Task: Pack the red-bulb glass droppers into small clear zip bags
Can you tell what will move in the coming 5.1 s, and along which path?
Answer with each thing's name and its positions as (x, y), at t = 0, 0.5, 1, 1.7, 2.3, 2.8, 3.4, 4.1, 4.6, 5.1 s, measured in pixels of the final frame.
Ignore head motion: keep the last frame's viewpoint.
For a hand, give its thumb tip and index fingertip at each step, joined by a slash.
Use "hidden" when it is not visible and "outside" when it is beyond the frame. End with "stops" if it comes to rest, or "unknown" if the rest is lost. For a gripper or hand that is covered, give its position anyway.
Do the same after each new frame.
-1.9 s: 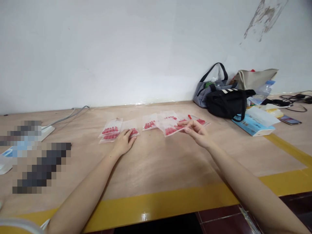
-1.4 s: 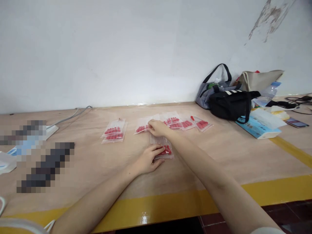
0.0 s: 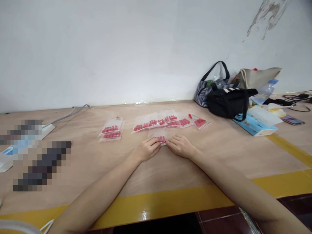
clear zip bag of red droppers: (158, 137) (158, 138) (162, 136) (161, 114) (142, 121) stops
clear zip bag of red droppers: (112, 127) (112, 127) (112, 127) (113, 127) (117, 128) (165, 142) (165, 140) (164, 140) (161, 139) (159, 140)
left hand: (161, 146)/(161, 145) (161, 147)/(161, 147) (154, 145)/(155, 144) (120, 133)/(111, 124) (112, 124)/(115, 120) (162, 151)/(168, 146) (159, 152)/(161, 151) (155, 149)/(158, 148) (160, 149)/(162, 147) (158, 150)/(159, 149)
right hand: (168, 144)/(168, 145) (168, 147)/(164, 147) (174, 143)/(169, 144) (167, 116)/(167, 117) (151, 136)/(147, 131) (176, 150)/(169, 148) (166, 151)/(164, 151) (173, 150)/(168, 150) (171, 146)/(169, 147) (171, 148)/(170, 150)

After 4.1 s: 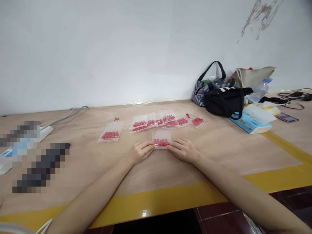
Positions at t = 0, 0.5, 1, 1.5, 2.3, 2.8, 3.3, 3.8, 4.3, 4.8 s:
clear zip bag of red droppers: (161, 139) (158, 138) (157, 139) (160, 137) (129, 124) stops
clear zip bag of red droppers: (111, 133) (111, 133) (111, 133) (111, 133) (111, 133) (109, 133) (135, 156) (157, 143) (158, 140) (158, 138)
left hand: (154, 149)/(156, 148) (158, 149)/(160, 146) (156, 149)/(157, 149) (151, 140)/(152, 140) (130, 124)/(127, 118) (112, 132)/(106, 133) (138, 150)/(135, 144) (155, 138)/(149, 131) (154, 153)/(158, 151) (163, 147)/(163, 147)
right hand: (171, 149)/(167, 149) (169, 145)/(167, 147) (169, 147)/(168, 149) (173, 143)/(171, 144) (170, 154)/(168, 151) (170, 153)/(169, 152) (165, 160)/(160, 152) (169, 152)/(163, 151) (172, 148)/(168, 149) (167, 146)/(164, 146)

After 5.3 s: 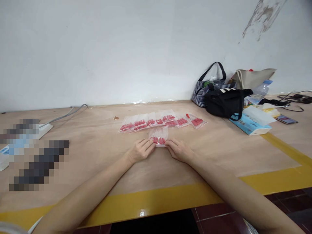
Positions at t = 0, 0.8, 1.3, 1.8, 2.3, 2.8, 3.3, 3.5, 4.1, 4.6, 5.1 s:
clear zip bag of red droppers: (139, 127) (139, 127) (139, 127) (129, 129) stops
clear zip bag of red droppers: (139, 120) (139, 120) (139, 120) (128, 125) stops
clear zip bag of red droppers: (127, 125) (125, 124) (119, 124) (121, 120) (160, 139) (160, 137) (160, 136) (160, 135) (159, 136) stops
clear zip bag of red droppers: (158, 137) (172, 124) (140, 120) (132, 121) stops
left hand: (154, 148)/(156, 147) (137, 132)/(133, 122) (118, 122)/(121, 120) (122, 117)/(125, 112) (162, 154)/(162, 141) (150, 148)/(154, 147) (153, 147)/(154, 146) (154, 147)/(154, 146) (153, 146)/(157, 144) (155, 146)/(157, 145) (152, 145)/(154, 146)
right hand: (167, 146)/(165, 146) (184, 130)/(184, 132) (150, 119)/(150, 119) (143, 126)/(142, 118) (172, 149)/(166, 147) (175, 145)/(169, 145) (166, 145)/(161, 144) (159, 146)/(156, 147) (163, 144)/(161, 144) (160, 145)/(158, 144) (173, 141)/(171, 141)

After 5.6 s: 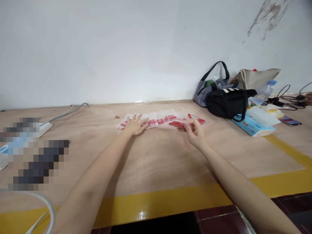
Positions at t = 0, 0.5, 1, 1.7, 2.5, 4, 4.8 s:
clear zip bag of red droppers: (123, 129) (107, 132) (106, 135) stops
clear zip bag of red droppers: (124, 124) (107, 128) (103, 130) stops
clear zip bag of red droppers: (180, 124) (138, 122) (126, 123) stops
clear zip bag of red droppers: (132, 119) (114, 123) (109, 124) stops
clear zip bag of red droppers: (161, 119) (161, 119) (149, 121) (142, 119) stops
clear zip bag of red droppers: (170, 116) (170, 116) (170, 116) (158, 130) (161, 130) (159, 130) (155, 126)
left hand: (148, 124)/(148, 119) (130, 127)/(131, 123) (159, 128)/(160, 120) (151, 133)/(151, 127) (154, 139)/(156, 138) (151, 138)/(154, 139) (150, 126)/(151, 121)
right hand: (185, 125)/(185, 126) (144, 126)/(142, 126) (176, 118)/(179, 121) (167, 132)/(169, 130) (171, 135)/(167, 135) (169, 135)/(167, 135) (175, 132)/(174, 128)

